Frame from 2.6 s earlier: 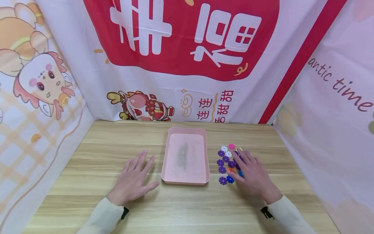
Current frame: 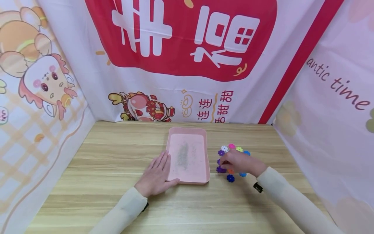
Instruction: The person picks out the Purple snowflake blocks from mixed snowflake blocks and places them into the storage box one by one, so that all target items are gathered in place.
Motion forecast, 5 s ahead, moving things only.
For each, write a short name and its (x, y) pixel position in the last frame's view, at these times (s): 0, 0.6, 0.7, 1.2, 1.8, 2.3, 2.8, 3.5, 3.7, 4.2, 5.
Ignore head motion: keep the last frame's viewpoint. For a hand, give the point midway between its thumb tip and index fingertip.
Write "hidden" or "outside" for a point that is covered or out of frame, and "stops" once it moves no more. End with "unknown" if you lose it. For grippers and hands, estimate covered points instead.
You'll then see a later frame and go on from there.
purple snowflake block: (220, 170) (207, 153) (204, 152) (183, 156) (175, 170) (175, 173) stops
right hand: (218, 168) (204, 152) (201, 151) (182, 154) (172, 166) (173, 167) (186, 161) (212, 161) (217, 161) (216, 163) (218, 164)

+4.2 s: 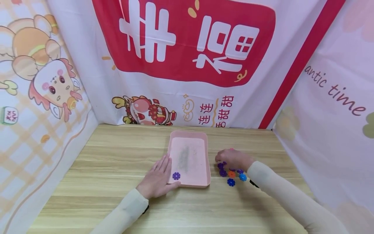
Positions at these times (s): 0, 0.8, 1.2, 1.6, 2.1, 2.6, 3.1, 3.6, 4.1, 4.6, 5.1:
purple snowflake block: (221, 166) (221, 166) (220, 167) (219, 165) (219, 159) (205, 156) (188, 156) (179, 160) (178, 164) stops
right hand: (217, 166) (218, 167) (217, 167) (217, 164) (217, 155) (203, 153) (186, 153) (177, 157) (176, 161) (176, 160) (185, 157)

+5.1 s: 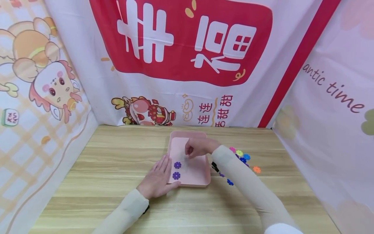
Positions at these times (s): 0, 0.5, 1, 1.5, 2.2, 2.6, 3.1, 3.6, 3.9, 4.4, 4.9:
purple snowflake block: (221, 174) (221, 174) (221, 174) (223, 173) (223, 173) (222, 169) (212, 155) (196, 152) (188, 151) (179, 154) (179, 155)
right hand: (185, 157) (200, 160) (213, 167) (219, 174) (219, 173) (219, 168) (210, 154) (195, 151) (186, 150) (178, 152) (178, 153)

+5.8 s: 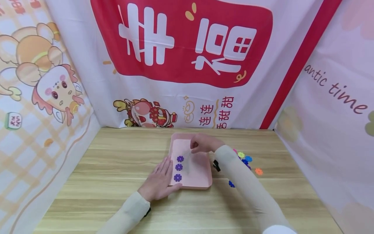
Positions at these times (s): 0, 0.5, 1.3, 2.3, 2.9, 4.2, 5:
purple snowflake block: (223, 158) (223, 158) (223, 157) (224, 158) (221, 152) (188, 144) (181, 150)
right hand: (188, 151) (209, 151) (219, 157) (219, 158) (218, 150) (186, 143) (179, 148)

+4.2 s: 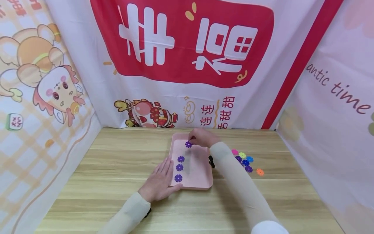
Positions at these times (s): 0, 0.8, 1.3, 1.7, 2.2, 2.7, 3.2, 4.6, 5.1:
purple snowflake block: (189, 144) (182, 150) stops
purple snowflake block: (229, 165) (229, 165) (229, 165) (229, 165) (229, 165) (229, 165) (228, 165) (230, 163) (227, 155)
right hand: (186, 144) (180, 148) (180, 150) (184, 147) (202, 146) (221, 159) (223, 164) (229, 162) (225, 154)

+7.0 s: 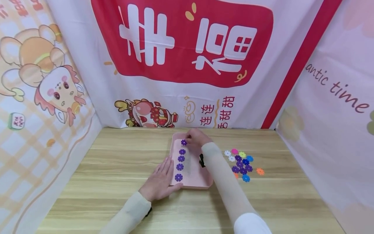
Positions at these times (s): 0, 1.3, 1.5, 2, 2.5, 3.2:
right hand: (184, 142) (192, 142) (201, 142) (227, 153) (245, 164) (244, 168)

